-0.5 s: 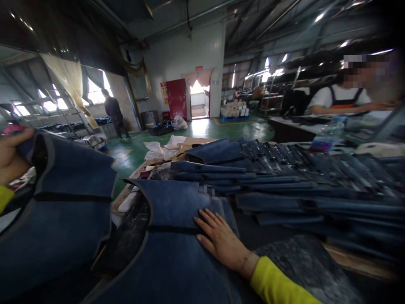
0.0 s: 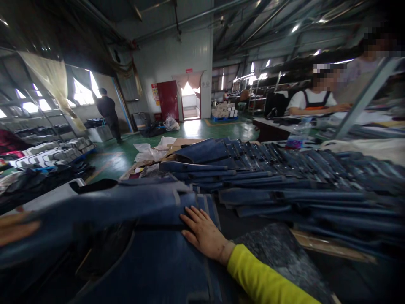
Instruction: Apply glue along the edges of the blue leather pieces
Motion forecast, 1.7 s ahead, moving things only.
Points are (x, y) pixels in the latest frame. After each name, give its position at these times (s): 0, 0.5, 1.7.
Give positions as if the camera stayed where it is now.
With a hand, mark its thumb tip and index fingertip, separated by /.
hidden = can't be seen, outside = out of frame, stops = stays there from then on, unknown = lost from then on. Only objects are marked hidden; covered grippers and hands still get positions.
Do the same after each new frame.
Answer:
blue leather piece with black strip: hidden (130, 246) (148, 259)

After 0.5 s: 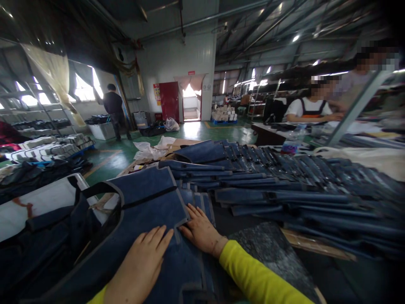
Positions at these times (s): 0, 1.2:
blue leather piece with black strip: (130, 236) (146, 249)
left hand: (157, 256)/(174, 234) (158, 293)/(167, 285)
right hand: (181, 228)/(177, 217) (188, 225)/(180, 209)

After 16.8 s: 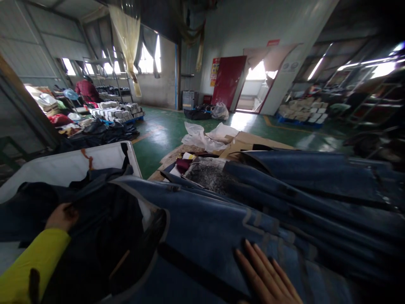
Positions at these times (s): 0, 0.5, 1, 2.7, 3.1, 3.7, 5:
blue leather piece with black strip: hidden hidden hidden hidden hidden (199, 300) (192, 255)

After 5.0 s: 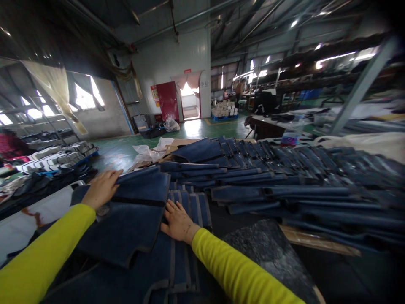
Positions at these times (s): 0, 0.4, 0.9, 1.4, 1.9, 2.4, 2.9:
blue leather piece with black strip: (127, 215) (132, 216) (132, 218) (136, 239) (132, 231) (131, 233) (129, 231)
left hand: (121, 184)/(125, 173) (94, 274)/(118, 241) (92, 250)/(118, 236) (121, 290)/(138, 259) (158, 224)/(164, 209) (158, 225)/(161, 210) (159, 226)/(162, 211)
right hand: (159, 226)/(158, 206) (160, 223)/(158, 207) (161, 219)/(159, 207) (165, 226)/(159, 208) (164, 221)/(161, 207) (166, 214)/(163, 207) (140, 186)/(151, 187)

